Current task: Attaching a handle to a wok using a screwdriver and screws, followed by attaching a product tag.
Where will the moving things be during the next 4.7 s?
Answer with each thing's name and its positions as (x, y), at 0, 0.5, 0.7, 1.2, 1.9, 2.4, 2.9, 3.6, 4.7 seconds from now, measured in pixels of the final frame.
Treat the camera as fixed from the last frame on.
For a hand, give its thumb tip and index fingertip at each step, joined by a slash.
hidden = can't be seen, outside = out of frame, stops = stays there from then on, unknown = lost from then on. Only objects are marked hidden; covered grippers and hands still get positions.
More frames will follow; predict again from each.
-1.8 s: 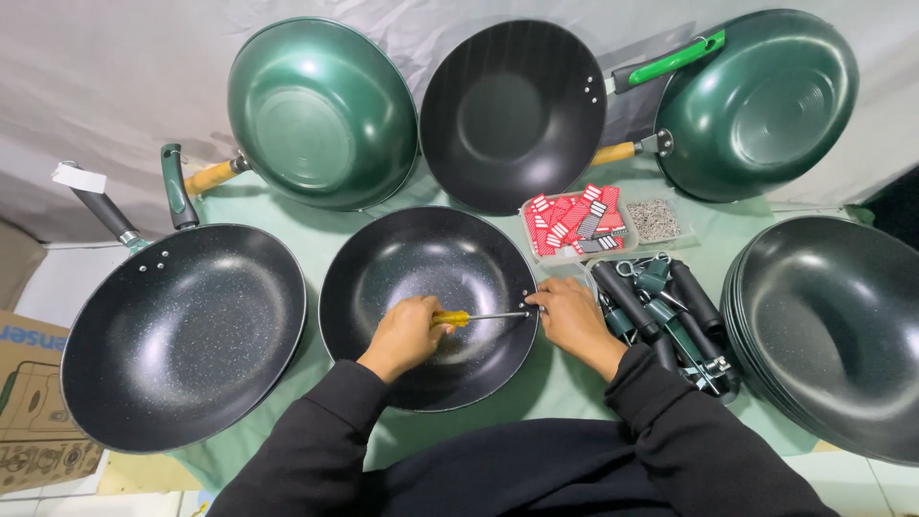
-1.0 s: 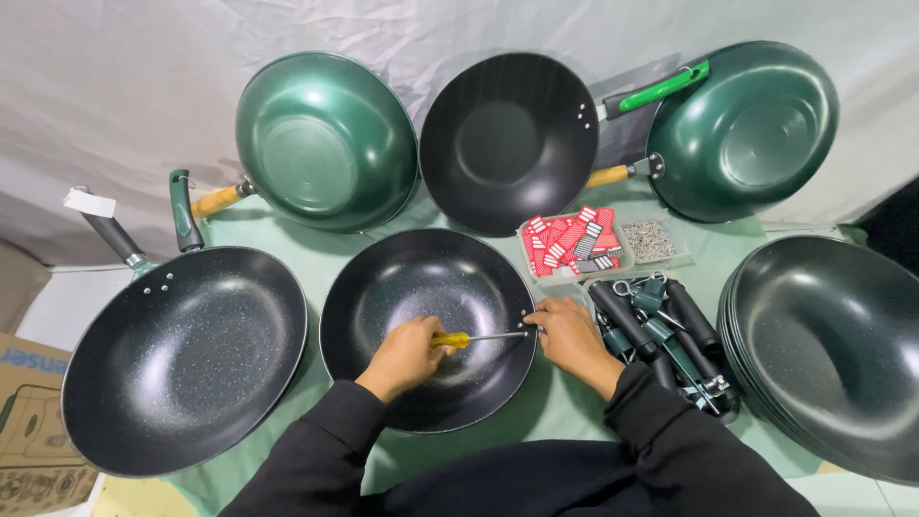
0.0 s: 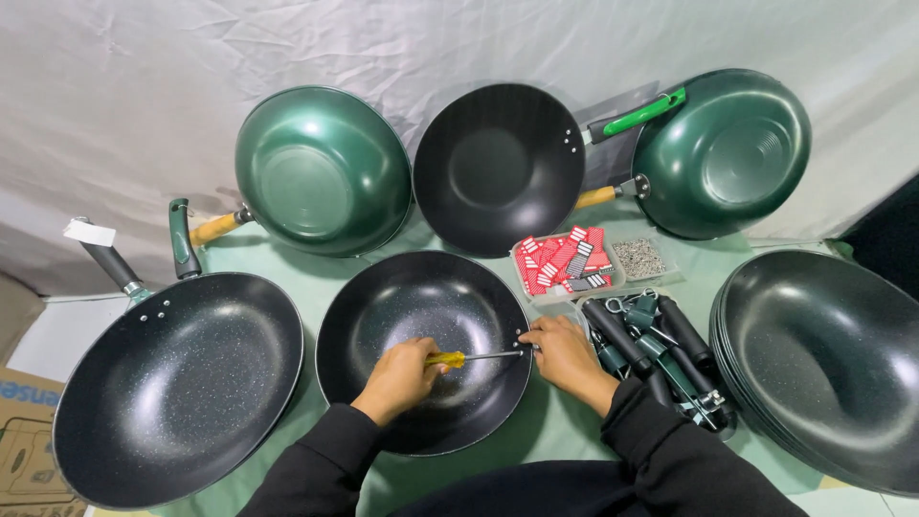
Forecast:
yellow-handled screwdriver: (455, 359) (455, 358) (456, 357) (458, 359) (459, 359) (459, 357) (462, 360) (542, 427) (621, 439)
left hand: (443, 371)/(436, 362) (440, 368)/(434, 362) (440, 371)/(435, 359) (443, 375)/(431, 366) (440, 378)/(434, 361) (443, 370)/(436, 361) (448, 375)/(440, 365) (523, 432)/(529, 435) (604, 441)/(593, 398)
right hand: (537, 354)/(523, 344) (537, 354)/(523, 345) (537, 355)/(523, 346) (536, 353)/(521, 345) (536, 352)/(522, 344) (536, 351)/(522, 342) (535, 351)/(522, 340) (553, 407)/(537, 393) (611, 358)/(601, 346)

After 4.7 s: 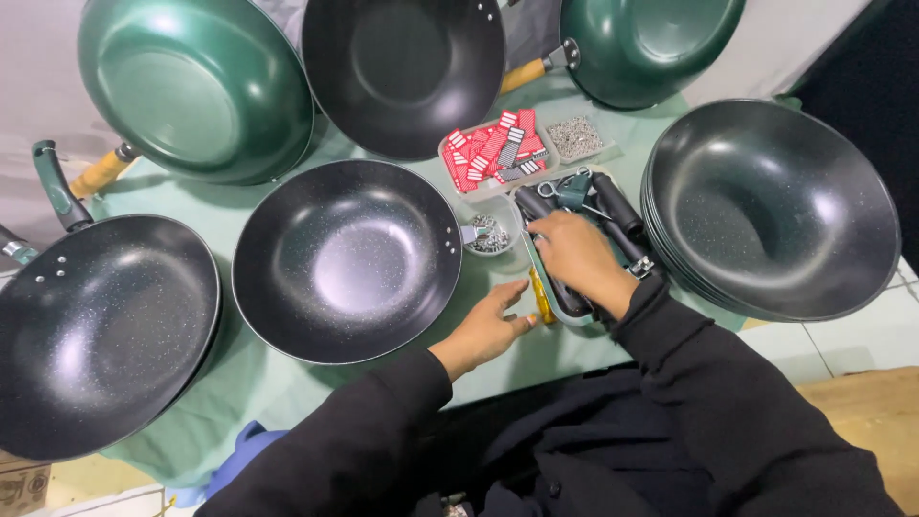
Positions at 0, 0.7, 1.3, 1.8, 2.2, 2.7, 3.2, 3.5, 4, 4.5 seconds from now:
black cylindrical wok handle: (537, 210) (526, 194) (466, 286) (465, 300) (446, 261) (420, 261) (416, 294) (414, 277) (433, 269) (451, 276)
left hand: (533, 319)/(524, 281) (460, 332)/(467, 302) (423, 314)/(407, 270) (434, 328)/(426, 289) (411, 294)/(408, 267) (406, 280)/(387, 257) (416, 311)/(412, 285) (419, 295)/(409, 266) (384, 270)/(362, 241) (409, 299)/(396, 258)
right hand: (540, 240)/(530, 230) (542, 207)/(537, 188) (453, 314)/(439, 275) (460, 320)/(456, 290) (448, 270)/(447, 237) (447, 293)/(434, 250) (439, 292)/(429, 262) (433, 303)/(423, 265) (436, 291)/(427, 256) (446, 288)/(442, 261)

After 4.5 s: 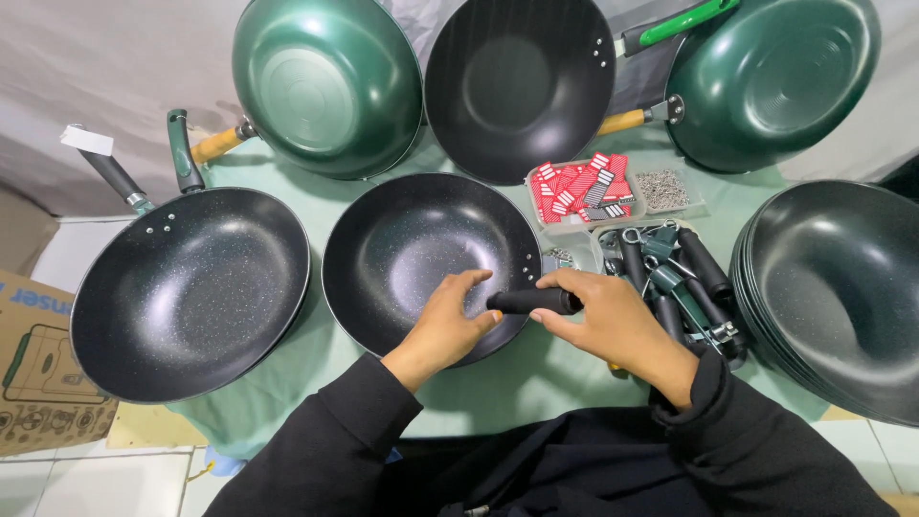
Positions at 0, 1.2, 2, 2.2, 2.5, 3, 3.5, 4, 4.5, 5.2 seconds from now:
black cylindrical wok handle: (534, 302) (520, 281) (523, 288) (524, 281) (525, 271) (529, 274) (522, 281) (527, 280) (571, 252) (606, 242)
left hand: (499, 316)/(488, 274) (498, 279)/(486, 249) (520, 301)/(515, 254) (509, 289)/(501, 246) (480, 273)/(473, 248) (479, 279)/(479, 264) (504, 286)/(493, 243) (505, 288)/(498, 248) (504, 290)/(503, 260) (509, 316)/(510, 292)
right hand: (540, 312)/(539, 285) (537, 305)/(538, 272) (521, 320)/(523, 292) (524, 312)/(535, 278) (526, 290)/(543, 256) (530, 290)/(543, 256) (524, 306)/(523, 271) (521, 299)/(525, 270) (573, 272)/(562, 236) (595, 255)/(603, 231)

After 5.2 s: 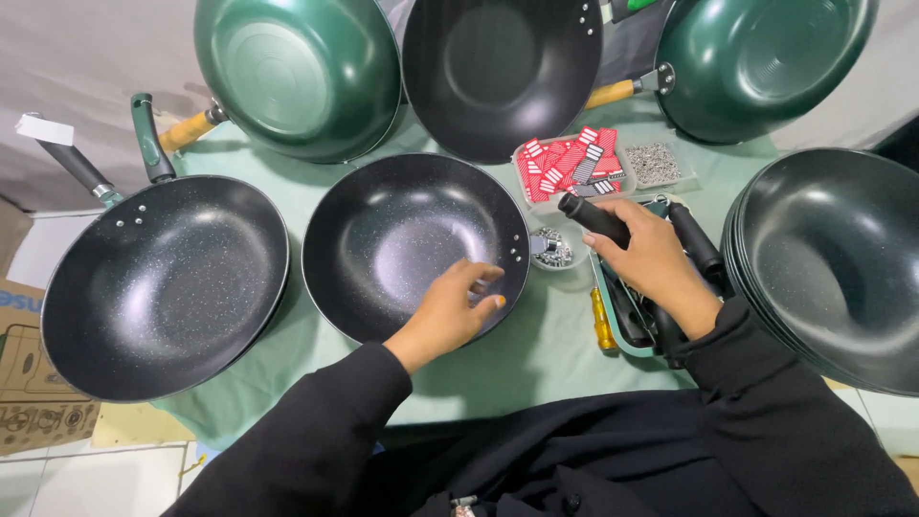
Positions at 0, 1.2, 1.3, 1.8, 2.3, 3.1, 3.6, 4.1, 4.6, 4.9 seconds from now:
black cylindrical wok handle: (596, 220) (619, 254) (619, 256) (600, 277) (592, 279) (589, 281) (589, 281) (582, 280) stops
left hand: (497, 299)/(498, 275) (546, 274)/(544, 257) (545, 277)/(545, 259) (546, 284)/(547, 266) stops
right hand: (584, 234)/(592, 208) (619, 268)/(615, 242) (618, 272)/(614, 245) (606, 293)/(599, 267) (586, 295)/(583, 271) (587, 299)/(583, 272) (590, 297)/(586, 273) (578, 293)/(573, 268) (586, 296)/(581, 271) (578, 294)/(575, 270)

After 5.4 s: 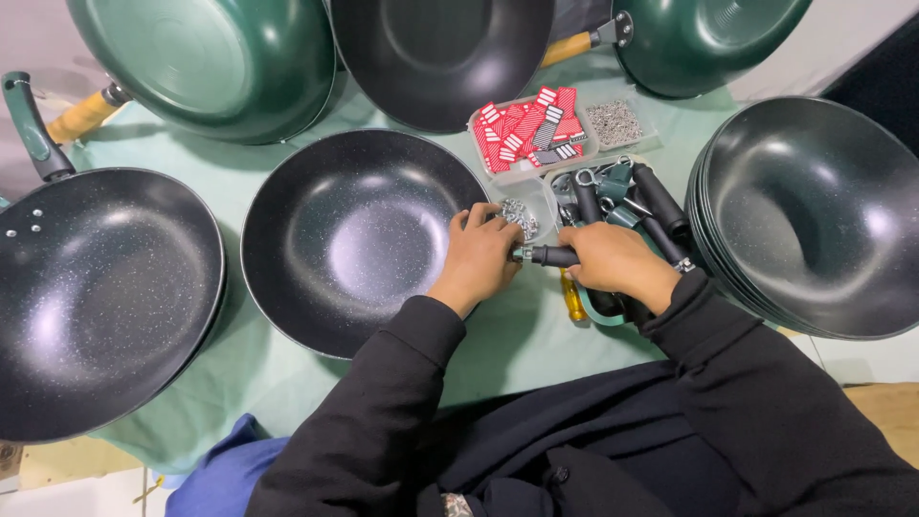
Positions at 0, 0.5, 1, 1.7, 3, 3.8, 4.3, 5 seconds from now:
black cylindrical wok handle: (566, 257) (556, 256) (556, 257) (559, 258) (564, 255) (554, 256) (547, 254) (557, 254)
right hand: (569, 273)/(563, 243) (552, 271)/(545, 241) (552, 273)/(546, 243) (556, 274)/(551, 244) (570, 272)/(561, 245) (555, 272)/(546, 242) (546, 269)/(537, 239) (555, 268)/(548, 241)

